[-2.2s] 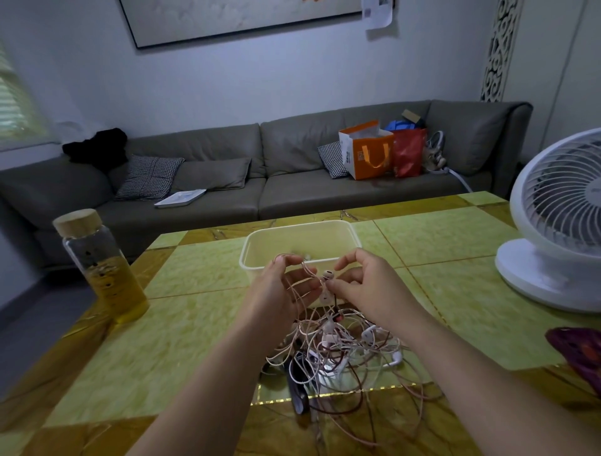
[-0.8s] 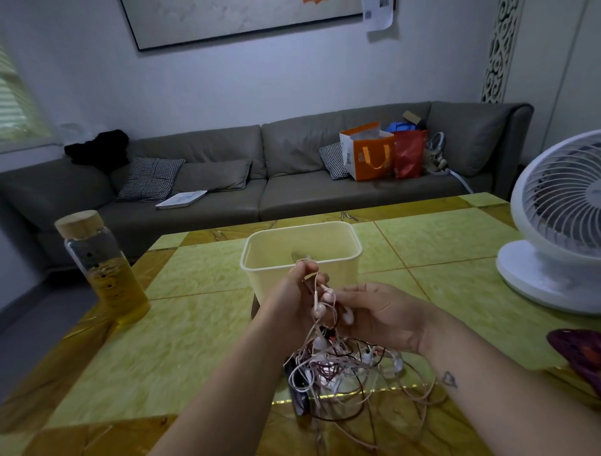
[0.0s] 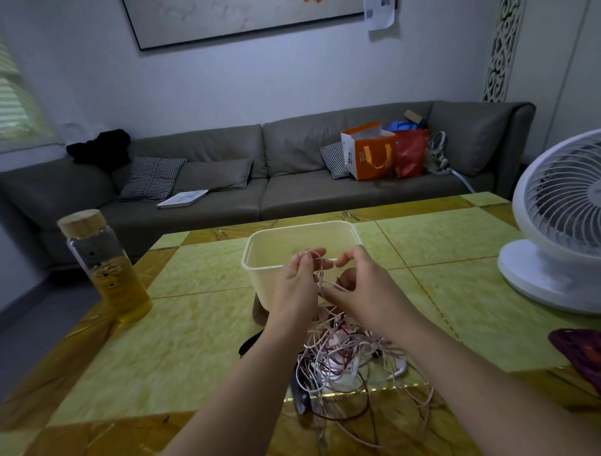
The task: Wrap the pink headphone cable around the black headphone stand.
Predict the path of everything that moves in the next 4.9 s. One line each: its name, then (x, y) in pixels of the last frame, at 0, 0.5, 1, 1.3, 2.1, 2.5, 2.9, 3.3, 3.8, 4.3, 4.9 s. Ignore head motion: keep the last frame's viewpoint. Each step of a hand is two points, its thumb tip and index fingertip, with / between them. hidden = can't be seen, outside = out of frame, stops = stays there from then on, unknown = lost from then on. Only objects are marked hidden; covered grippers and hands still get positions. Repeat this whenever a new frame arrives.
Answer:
pink earphone cable: (319, 279) (326, 271) (335, 264) (336, 266) (312, 261) (319, 281) (317, 303) (314, 299) (297, 320) (299, 327) (233, 279)
tangled bundle of earphone cables: (347, 357) (351, 348) (353, 350) (353, 350) (344, 351) (346, 357) (340, 361) (333, 361) (352, 364) (340, 374) (361, 346)
left hand: (305, 250)/(328, 247) (316, 243)/(329, 234) (323, 246)/(340, 236) (318, 252)/(337, 245) (287, 235)/(310, 228) (286, 249)/(308, 249) (300, 259)/(320, 265) (296, 251)/(319, 248) (262, 267)/(274, 268) (292, 346)/(293, 339) (194, 251)/(202, 251)
right hand: (315, 285)/(332, 263) (326, 265)/(324, 267) (336, 264)/(343, 263) (342, 278)/(341, 263) (320, 282)/(317, 296) (338, 279)/(323, 308) (325, 295)/(314, 294) (321, 305)/(320, 315) (357, 308)/(374, 324) (338, 384)/(335, 343) (394, 332)/(387, 300)

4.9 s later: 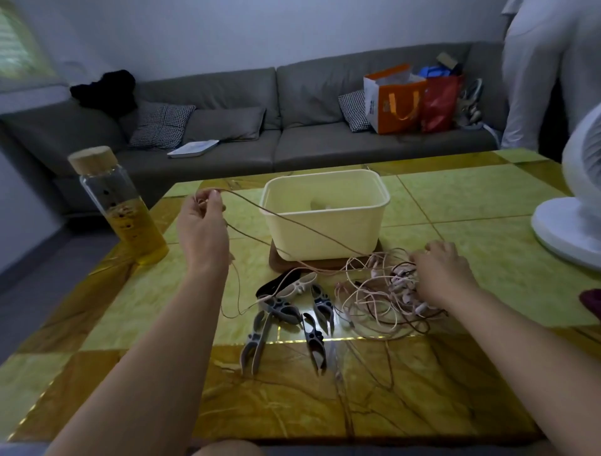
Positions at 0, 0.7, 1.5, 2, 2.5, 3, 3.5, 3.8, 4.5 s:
pink earphone cable: (254, 221) (218, 247) (279, 235) (314, 188) (296, 203) (262, 192) (234, 208) (225, 205) (223, 188)
tangled bundle of earphone cables: (387, 293) (366, 298) stops
left hand: (212, 190)/(221, 189) (188, 158)/(187, 134) (199, 213)/(172, 188) (326, 202)/(313, 187) (253, 150)/(279, 164) (202, 150)/(233, 159) (123, 166)/(158, 162) (140, 150)/(170, 148) (92, 104)/(134, 101)
right hand: (416, 284)/(410, 253) (245, 307)/(239, 293) (345, 207)/(349, 236) (293, 125)/(295, 180) (319, 244)/(313, 232) (327, 270)/(334, 245) (414, 221)/(398, 237) (405, 249)/(400, 242) (303, 240)/(308, 249)

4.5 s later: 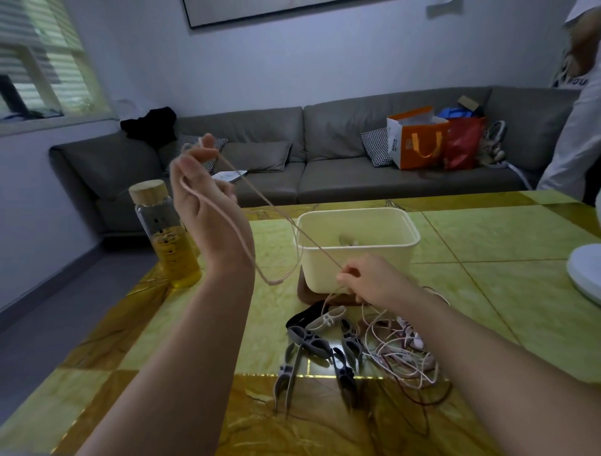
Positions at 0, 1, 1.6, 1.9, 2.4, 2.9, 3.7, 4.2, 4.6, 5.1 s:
pink earphone cable: (272, 226) (345, 251) (250, 289) (260, 365) (270, 363) (278, 340) (283, 301) (307, 280) (305, 270) (328, 294)
tangled bundle of earphone cables: (402, 348) (402, 348) (402, 348) (402, 348) (457, 318) (437, 339) stops
left hand: (183, 158)/(216, 157) (296, 205)/(304, 199) (236, 252)/(255, 221) (232, 268)/(252, 245) (267, 258)/(277, 236) (281, 255)/(298, 243) (295, 247)/(304, 248) (295, 278)/(302, 279) (289, 254)/(288, 248) (308, 295)/(315, 292)
right hand: (338, 275)/(341, 284) (437, 114)/(411, 145) (299, 275)/(287, 274) (326, 311)/(315, 303) (407, 335)/(405, 327) (366, 294)/(372, 283) (293, 266)/(290, 272) (354, 264)/(351, 272) (376, 297)/(364, 308) (354, 293)/(348, 310)

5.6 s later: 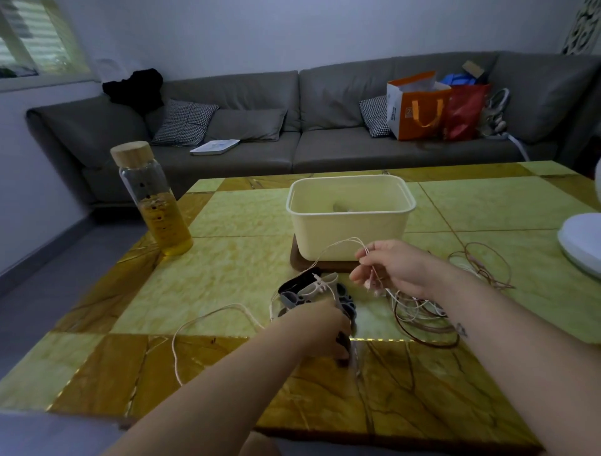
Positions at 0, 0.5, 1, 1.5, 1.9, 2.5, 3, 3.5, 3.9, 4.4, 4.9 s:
pink earphone cable: (324, 263) (325, 250) (339, 243) (342, 261) (331, 277) (330, 272) (334, 277) (328, 274) (333, 271) (333, 270) (347, 261)
black clip-style headphone stand: (344, 346) (345, 330) (332, 266) (349, 281) (334, 271) (329, 267) (334, 269) (322, 261) (330, 260) (332, 262) (351, 261)
left hand: (347, 345)/(348, 327) (340, 339)/(342, 325) (319, 253)/(336, 262) (353, 278)/(357, 276) (335, 266)/(339, 268) (324, 257)/(330, 262) (333, 257)/(342, 268) (321, 253)/(328, 258) (329, 254)/(335, 255) (328, 248)/(332, 253) (357, 260)/(356, 256)
right hand: (359, 261)/(353, 262) (352, 239)/(348, 250) (349, 232)/(343, 243) (339, 261)/(341, 256) (339, 274)/(342, 266) (342, 272)/(341, 271) (338, 276)/(337, 272) (336, 283)/(331, 271) (334, 277)/(334, 266) (336, 275)/(331, 267) (355, 270)/(352, 266)

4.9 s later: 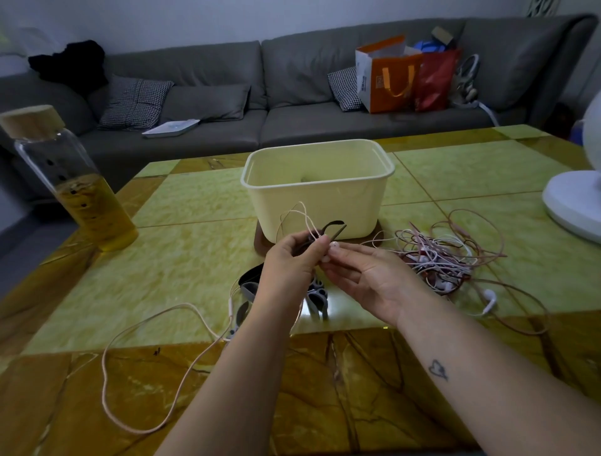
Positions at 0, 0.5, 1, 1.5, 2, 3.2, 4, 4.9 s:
pink earphone cable: (316, 240) (327, 244) (327, 250) (330, 302) (332, 319) (313, 258) (331, 258) (306, 252)
black clip-style headphone stand: (319, 239) (330, 240) (329, 245) (333, 299) (338, 315) (310, 234) (320, 252) (292, 246)
left hand: (328, 238)/(326, 233) (340, 244)/(335, 239) (337, 250)/(334, 239) (337, 310)/(329, 294) (338, 326)/(334, 307) (311, 236)/(311, 232) (338, 259)/(323, 247) (298, 239)/(298, 238)
right hand: (325, 251)/(322, 246) (336, 255)/(339, 251) (330, 261)/(335, 258) (325, 269)/(313, 274) (329, 295)/(330, 291) (315, 244)/(307, 253) (327, 267)/(323, 262) (322, 277)/(331, 294)

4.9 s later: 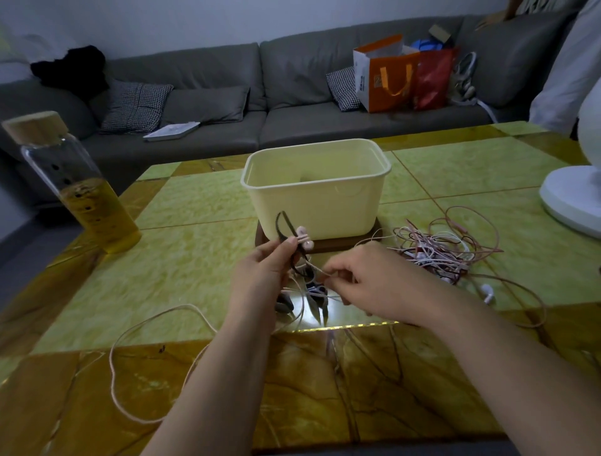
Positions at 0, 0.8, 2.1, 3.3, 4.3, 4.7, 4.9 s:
pink earphone cable: (305, 249) (340, 275) (342, 273) (355, 256) (341, 265) (346, 275) (352, 276)
black clip-style headphone stand: (292, 244) (330, 266) (329, 265) (341, 250) (329, 253) (334, 268) (345, 266)
left hand: (297, 237)/(297, 237) (333, 278)/(330, 262) (335, 271)/(334, 256) (346, 263)/(346, 243) (334, 264)/(327, 252) (336, 279)/(338, 257) (337, 284)/(344, 261)
right hand: (322, 273)/(330, 290) (353, 229)/(348, 226) (352, 236)/(352, 237) (337, 241)/(333, 250) (345, 240)/(347, 238) (358, 230)/(352, 228) (345, 242)/(341, 241)

